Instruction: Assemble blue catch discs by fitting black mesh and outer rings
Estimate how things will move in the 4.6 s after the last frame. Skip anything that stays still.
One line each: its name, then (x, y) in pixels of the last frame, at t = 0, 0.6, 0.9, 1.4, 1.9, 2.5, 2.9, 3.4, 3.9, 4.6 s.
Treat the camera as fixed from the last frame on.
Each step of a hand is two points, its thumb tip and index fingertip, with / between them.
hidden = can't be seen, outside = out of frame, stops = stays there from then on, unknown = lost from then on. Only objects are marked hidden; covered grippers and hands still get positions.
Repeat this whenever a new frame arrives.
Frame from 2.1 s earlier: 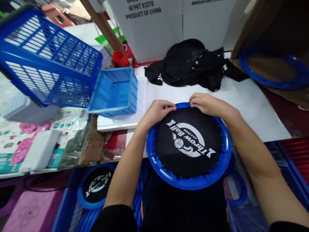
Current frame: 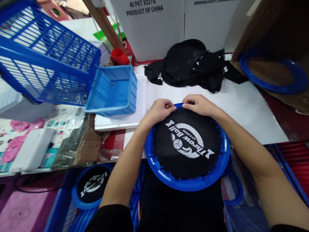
blue disc with black logo mesh: (187, 146) (188, 149) (186, 148) (179, 149) (180, 139) (184, 138) (185, 139) (186, 139) (186, 144) (197, 146)
blue outer ring: (272, 72) (272, 72) (272, 72) (272, 72) (272, 72) (272, 73) (273, 73) (269, 57) (223, 134) (214, 132)
left hand: (175, 108)/(174, 111) (174, 112)/(172, 115) (178, 109)/(178, 111) (176, 112)/(179, 113) (173, 106)/(174, 106) (183, 157)/(187, 144) (177, 199)/(180, 198) (176, 174)/(183, 161) (162, 177)/(178, 156) (157, 177)/(182, 143)
right hand: (182, 105)/(184, 108) (182, 107)/(185, 109) (185, 107)/(183, 111) (183, 112)/(181, 113) (251, 84)/(251, 79) (247, 85)/(248, 81) (249, 86)/(248, 81) (254, 87)/(256, 81) (294, 170)/(270, 148) (271, 160)/(277, 182)

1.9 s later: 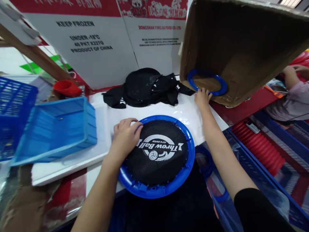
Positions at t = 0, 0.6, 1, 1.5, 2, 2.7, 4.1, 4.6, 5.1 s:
blue disc with black logo mesh: (155, 155) (156, 152) (158, 153) (159, 152) (158, 157) (162, 154) (145, 198) (145, 201) (143, 209)
blue outer ring: (207, 82) (206, 86) (206, 86) (196, 79) (184, 137) (179, 138) outside outside outside
left hand: (139, 126)/(142, 125) (159, 170)/(160, 156) (162, 216)/(166, 214) (155, 191)/(162, 175) (140, 201)/(155, 173) (126, 198)/(149, 157) unknown
right hand: (198, 94)/(197, 91) (195, 95)/(196, 92) (197, 95)/(196, 92) (196, 97)/(197, 93) (222, 146)/(213, 136) (215, 144)/(225, 158) outside outside outside

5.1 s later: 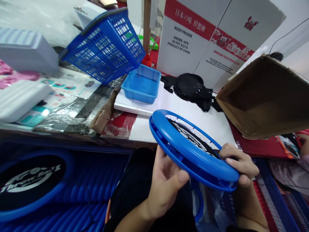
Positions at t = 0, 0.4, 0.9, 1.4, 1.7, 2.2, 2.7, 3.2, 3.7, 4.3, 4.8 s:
blue disc with black logo mesh: (194, 148) (195, 149) (196, 150) (196, 151) (196, 151) (197, 151) (196, 151) (194, 153) (186, 156) (183, 145) (179, 144)
blue outer ring: (196, 143) (195, 145) (196, 146) (197, 147) (197, 148) (197, 149) (196, 149) (194, 153) (186, 157) (183, 145) (179, 144)
left hand: (187, 170)/(175, 132) (182, 165)/(176, 135) (183, 164)/(177, 136) (182, 164)/(176, 137) (181, 165)/(176, 136) (182, 166)/(177, 139) (181, 165)/(177, 144) (177, 172)/(176, 143) (162, 176)/(165, 161) (158, 167)/(158, 158) (154, 166)/(154, 158)
right hand: (242, 179)/(227, 161) (241, 181)/(224, 164) (241, 183)/(224, 165) (240, 185)/(222, 167) stops

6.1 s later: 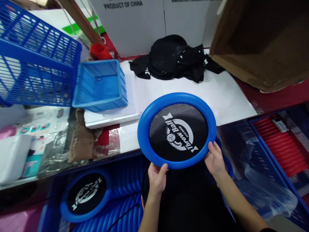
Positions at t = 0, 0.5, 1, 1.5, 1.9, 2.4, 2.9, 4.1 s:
blue disc with black logo mesh: (177, 131) (181, 139) (185, 154) (185, 166) (184, 168) (176, 170) (174, 168) (182, 168)
blue outer ring: (177, 130) (181, 137) (185, 156) (185, 166) (184, 167) (176, 170) (174, 168) (182, 165)
left hand: (166, 162)/(161, 159) (166, 164)/(160, 158) (159, 167)/(153, 157) (163, 182)/(166, 168) (178, 190)/(175, 167) (172, 184)/(172, 168) (136, 192)/(142, 174) (162, 185)/(165, 163)
right hand: (209, 141)/(203, 137) (214, 138)/(209, 134) (220, 151)/(212, 139) (216, 158)/(198, 152) (210, 166)/(192, 159) (192, 170)/(183, 167) (207, 162)/(202, 158) (208, 171)/(199, 157)

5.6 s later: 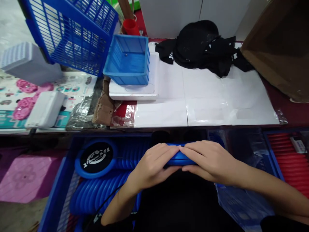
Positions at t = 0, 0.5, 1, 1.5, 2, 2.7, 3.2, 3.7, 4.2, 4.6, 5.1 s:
blue disc with black logo mesh: (179, 155) (176, 153) (173, 152) (166, 152) (165, 152) (163, 153) (178, 152) (178, 152) (175, 150) (182, 150) (182, 148)
blue outer ring: (179, 153) (176, 153) (173, 152) (166, 152) (165, 152) (163, 153) (178, 152) (178, 152) (175, 148) (182, 149) (182, 148)
left hand: (179, 165)/(182, 149) (169, 166)/(173, 150) (164, 163)/(167, 150) (164, 163)/(166, 148) (147, 167)/(149, 151) (138, 172)/(140, 153) (167, 166)/(169, 148) (164, 164)/(168, 149) (135, 158)/(141, 142) (171, 160)/(174, 144) (171, 161)/(172, 147)
right hand: (186, 171)/(181, 151) (188, 167)/(184, 151) (186, 166)/(182, 148) (172, 165)/(170, 149) (177, 167)/(173, 144) (193, 165)/(184, 140) (199, 164)/(191, 143) (195, 164)/(191, 144) (206, 155)/(203, 143) (199, 162)/(195, 142) (199, 158)/(196, 145)

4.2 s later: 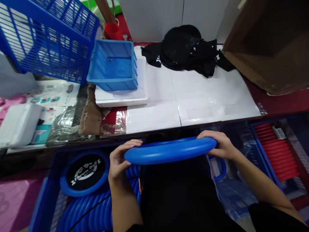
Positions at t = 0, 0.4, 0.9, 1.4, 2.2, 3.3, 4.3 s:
blue disc with black logo mesh: (170, 151) (178, 150) (177, 148) (178, 150) (169, 144) (174, 148) (177, 145)
blue outer ring: (170, 149) (178, 149) (177, 148) (178, 150) (168, 141) (174, 147) (177, 143)
left hand: (131, 164)/(135, 148) (168, 162)/(169, 145) (168, 162)/(168, 148) (177, 161)/(178, 147) (140, 148)/(138, 134) (171, 154)/(173, 139) (151, 152)/(155, 136)
right hand: (200, 152)/(196, 140) (195, 159)/(189, 141) (195, 156)/(191, 143) (189, 162)/(184, 145) (191, 135)/(187, 127) (186, 155)/(178, 138) (203, 152)/(198, 133)

